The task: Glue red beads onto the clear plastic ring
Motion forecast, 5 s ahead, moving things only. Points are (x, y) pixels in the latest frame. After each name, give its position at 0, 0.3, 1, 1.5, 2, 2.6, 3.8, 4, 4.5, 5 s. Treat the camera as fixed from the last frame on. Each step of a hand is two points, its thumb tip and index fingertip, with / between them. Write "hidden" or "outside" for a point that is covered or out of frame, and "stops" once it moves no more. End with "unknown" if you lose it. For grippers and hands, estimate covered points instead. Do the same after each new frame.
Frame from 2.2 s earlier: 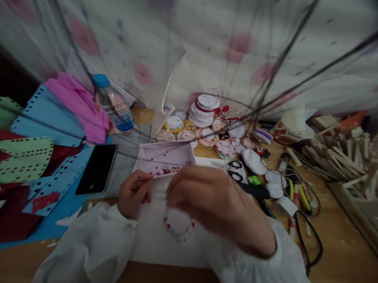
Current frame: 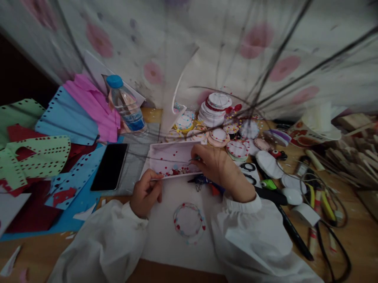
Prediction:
teal tweezers: (195, 160) (197, 159) (195, 161) (191, 162) (199, 156) (183, 161) (178, 168) (176, 171) (177, 170) (179, 168)
left hand: (161, 182)/(161, 180) (161, 184)/(161, 181) (159, 184)/(161, 181) (159, 183)/(160, 181) (159, 182)/(161, 178) (159, 178)/(161, 166) (158, 178)/(164, 170) (159, 178)/(164, 173) stops
right hand: (197, 158)/(194, 159) (198, 159)/(195, 159) (198, 161)/(192, 164) (195, 162)/(189, 166) (198, 157)/(197, 161) (179, 162)/(180, 165) (175, 170)/(174, 175) (174, 172)/(172, 176) (175, 172)/(174, 174) (178, 167)/(176, 172)

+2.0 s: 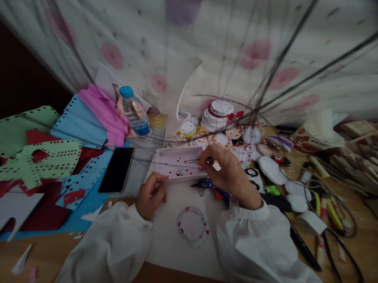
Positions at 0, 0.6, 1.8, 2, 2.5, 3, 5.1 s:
teal tweezers: (204, 160) (188, 164) (184, 171) (182, 174) (183, 173) (185, 171) (172, 245)
left hand: (165, 185)/(166, 181) (165, 180)/(167, 169) (164, 181)/(169, 173) (165, 181)/(169, 176) (165, 181)/(169, 178) (165, 181)/(169, 178) (179, 276)/outside
right hand: (203, 161)/(202, 165) (185, 166)/(186, 168) (181, 173)/(181, 178) (180, 175)/(178, 178) (181, 175)/(180, 177) (184, 171)/(183, 174) outside

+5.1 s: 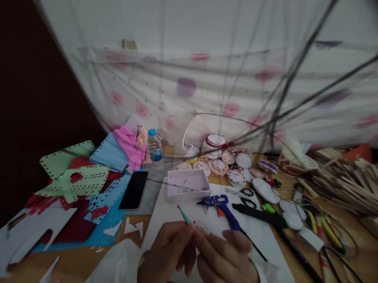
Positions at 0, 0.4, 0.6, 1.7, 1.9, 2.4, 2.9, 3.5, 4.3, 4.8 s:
teal tweezers: (187, 220) (191, 259) (182, 237) (176, 218) (177, 219) (178, 221) (178, 223) stops
small red bead: (178, 207) (180, 220) (171, 207) (188, 198) (190, 200) (190, 203) stops
left hand: (193, 223)/(198, 253) (192, 235)/(186, 265) (183, 220)/(184, 241) (187, 210)/(176, 223) (187, 212)/(177, 224) (188, 214)/(177, 226) (188, 216)/(176, 226) stops
right hand: (200, 258)/(196, 266) outside/(197, 280) (226, 266)/(217, 260) (219, 209)/(227, 202) (218, 209)/(225, 206) (216, 212)/(225, 208) (217, 211)/(226, 208) (218, 211)/(226, 208) (218, 211)/(227, 208) (220, 213)/(230, 208)

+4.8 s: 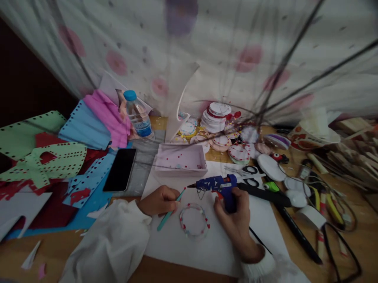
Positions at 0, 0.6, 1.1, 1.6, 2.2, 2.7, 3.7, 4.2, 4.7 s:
teal tweezers: (170, 211) (171, 210) (170, 211) (170, 211) (171, 212) (171, 211) (172, 212) (173, 212) (181, 193)
right hand: (217, 197)/(229, 192) (217, 198)/(228, 192) (218, 198)/(228, 192) (218, 199)/(228, 192) (218, 199)/(228, 192) (218, 195)/(230, 188) (170, 217)/(168, 220) (175, 212)/(171, 217) (183, 207)/(178, 215)

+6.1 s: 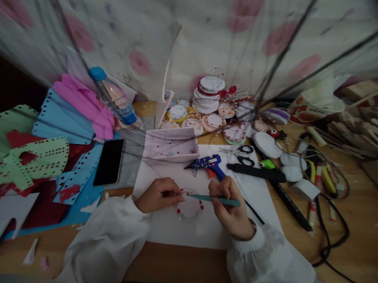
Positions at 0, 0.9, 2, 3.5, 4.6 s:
teal tweezers: (215, 200) (220, 183) (207, 186) (207, 185) (208, 191)
left hand: (184, 199)/(180, 200) (183, 195)/(183, 196) (183, 204)/(184, 206) stops
right hand: (212, 195)/(227, 199) (230, 182)/(224, 178) (206, 182)/(207, 183) (205, 182)/(205, 184) (204, 191)/(203, 191)

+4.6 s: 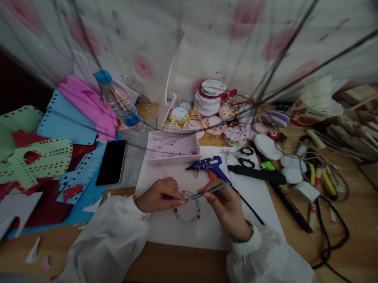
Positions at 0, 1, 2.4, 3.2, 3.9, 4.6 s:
teal tweezers: (210, 191) (208, 189) (226, 189) (209, 212) (210, 202) (207, 202)
clear plastic ring with beads: (187, 208) (187, 208) (187, 208) (184, 208) (188, 198) (184, 203)
left hand: (185, 205)/(187, 205) (185, 204)/(187, 206) (176, 198)/(183, 190) (176, 238)/(191, 189) (185, 226)/(190, 180) (185, 224)/(189, 189)
right hand: (205, 192)/(204, 192) (205, 187)/(205, 187) (217, 179)/(220, 193) (196, 209)/(201, 212) (199, 195)/(202, 204) (197, 196)/(200, 204)

